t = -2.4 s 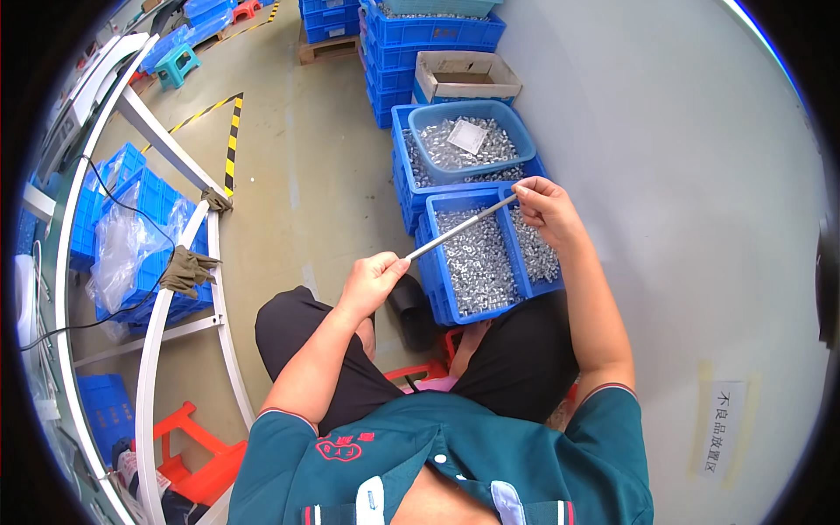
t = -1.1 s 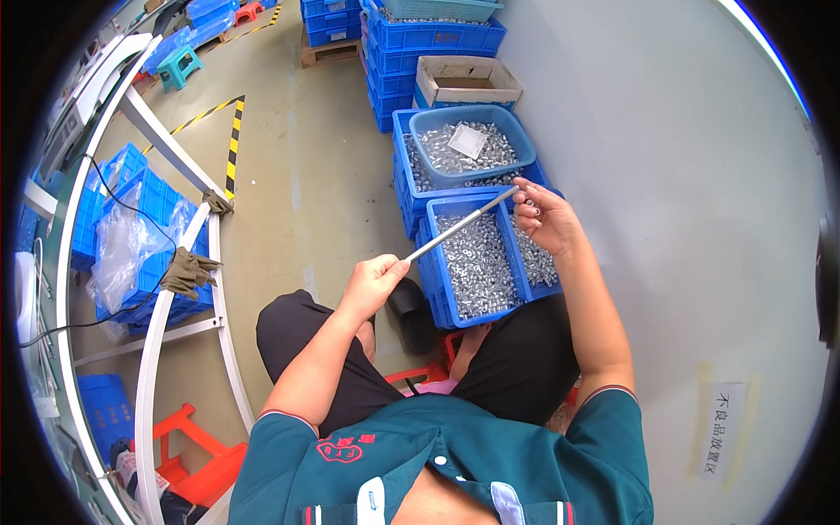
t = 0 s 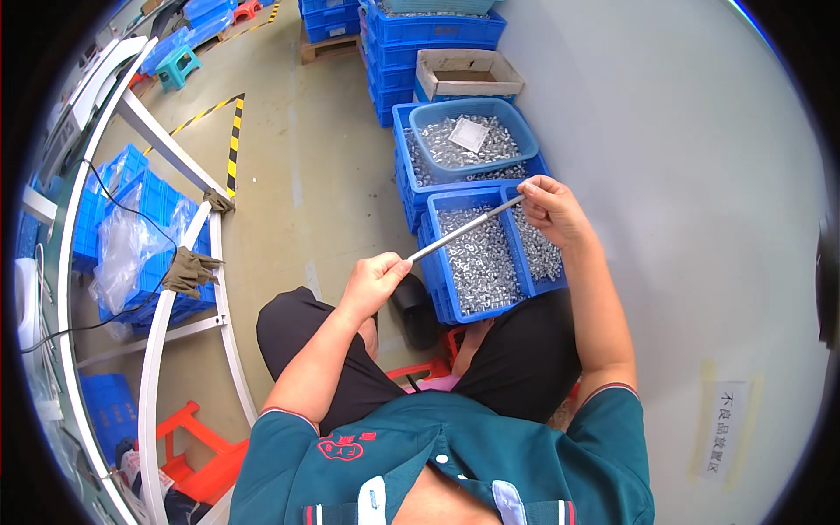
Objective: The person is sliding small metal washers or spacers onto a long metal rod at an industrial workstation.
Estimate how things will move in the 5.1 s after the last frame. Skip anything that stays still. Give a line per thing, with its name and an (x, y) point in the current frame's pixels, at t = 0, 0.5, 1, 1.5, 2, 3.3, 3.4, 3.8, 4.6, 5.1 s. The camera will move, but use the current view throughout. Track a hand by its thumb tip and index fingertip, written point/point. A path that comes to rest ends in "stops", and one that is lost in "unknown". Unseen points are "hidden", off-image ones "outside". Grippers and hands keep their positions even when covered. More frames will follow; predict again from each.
long metal rod: (465, 228) (455, 210) (466, 221) stops
handful of small metal spacers: (541, 210) (515, 221) (536, 192) (536, 207) (523, 189) (533, 202) (533, 199) (539, 200) (535, 204) (524, 191)
right hand: (527, 185)/(525, 191) (501, 207)/(489, 199) (540, 170)/(531, 180) (526, 177)/(521, 185) (519, 179)/(522, 190) (522, 177)/(519, 181) (533, 171)/(531, 175) (536, 173)/(522, 177) (523, 177)/(517, 187) (520, 170)/(512, 177)

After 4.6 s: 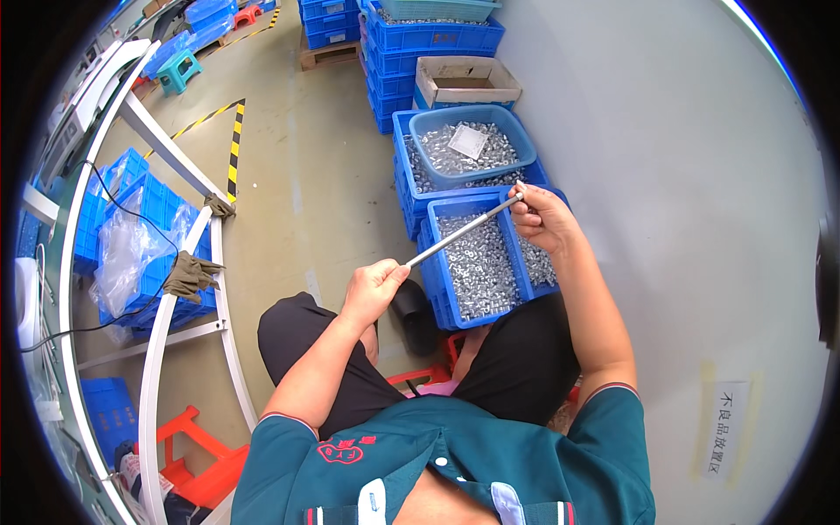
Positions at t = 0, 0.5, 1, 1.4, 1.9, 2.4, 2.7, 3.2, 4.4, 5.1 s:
long metal rod: (462, 231) (460, 225) (466, 214) (461, 219) (458, 224) (465, 229) (461, 231) (453, 223) (466, 231) (459, 227)
handful of small metal spacers: (533, 210) (522, 197) (506, 209) (506, 231) (523, 211) (529, 200) (525, 203) (528, 211) (526, 204) (516, 188)
right hand: (521, 183)/(515, 193) (518, 177)/(510, 184) (499, 186)/(488, 190) (497, 224)/(492, 214) (518, 189)/(513, 188) (532, 178)/(521, 189) (519, 182)/(513, 192) (519, 196)/(511, 186) (521, 182)/(514, 176) (514, 177)/(500, 189)

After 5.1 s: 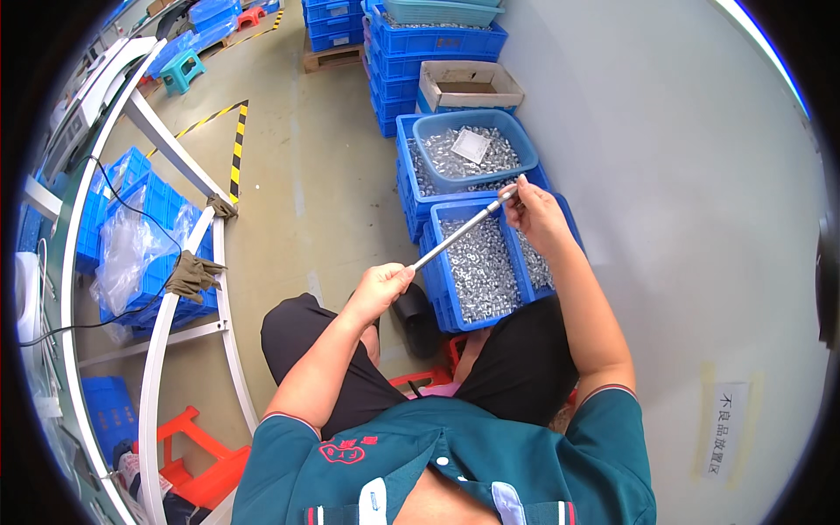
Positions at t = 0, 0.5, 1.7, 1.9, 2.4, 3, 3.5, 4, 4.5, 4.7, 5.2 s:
long metal rod: (463, 230) (459, 226) (469, 221) (475, 223) (506, 229) (518, 255) (485, 226) (465, 213) stops
left hand: (413, 268)/(402, 288) (407, 266)/(399, 288) (420, 260)/(409, 279) (429, 260)/(419, 280) (469, 263)/(467, 277) (493, 288)/(493, 293) (445, 265)/(439, 286) (427, 260)/(425, 281) (429, 260)/(425, 281) unknown
right hand: (518, 181)/(504, 192) (530, 185)/(518, 188) (586, 247)/(578, 242) (598, 372)/(597, 373) (556, 295)/(560, 275) (516, 254)/(513, 249) (541, 220)/(539, 210) (464, 241)/(476, 224) (454, 263)/(462, 259) (470, 241)/(466, 248) (484, 235)/(476, 238)

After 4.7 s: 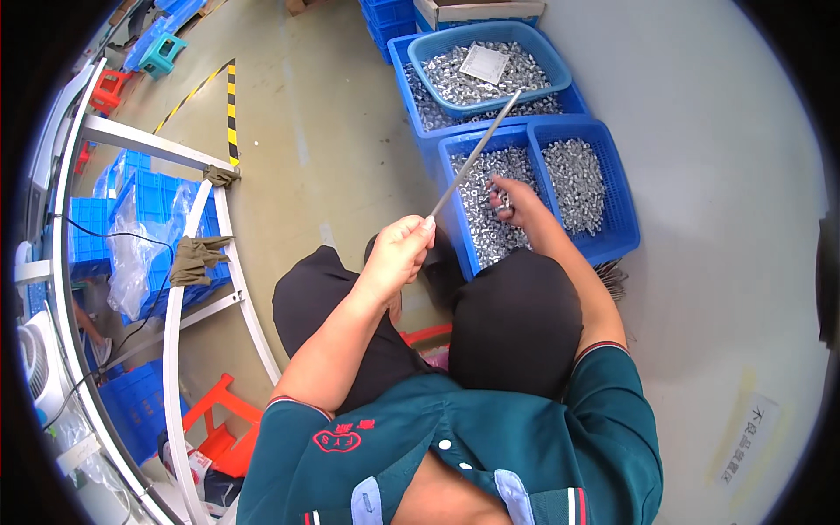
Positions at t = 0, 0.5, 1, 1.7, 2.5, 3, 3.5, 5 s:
long metal rod: (475, 156) (478, 157) (471, 168) (487, 174) (488, 161) (482, 180) stops
handful of small metal spacers: (500, 199) (508, 191) (537, 160) (571, 150) (569, 153) (568, 154) (573, 157) (582, 162)
right hand: (493, 177)/(489, 185) (510, 169)/(500, 174) (534, 133)/(516, 141) (564, 114)/(540, 113) (565, 126)/(545, 130) (563, 123)/(548, 122) (565, 128)/(554, 129) (563, 134)/(543, 131)

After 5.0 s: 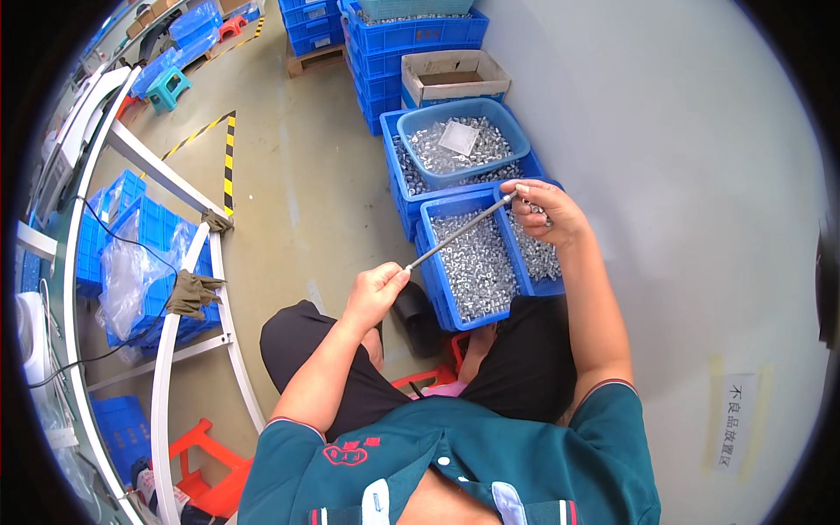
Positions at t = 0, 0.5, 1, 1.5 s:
left hand: (406, 273)/(401, 283) (425, 270)/(416, 289) (418, 265)/(412, 284) (412, 273)/(405, 287)

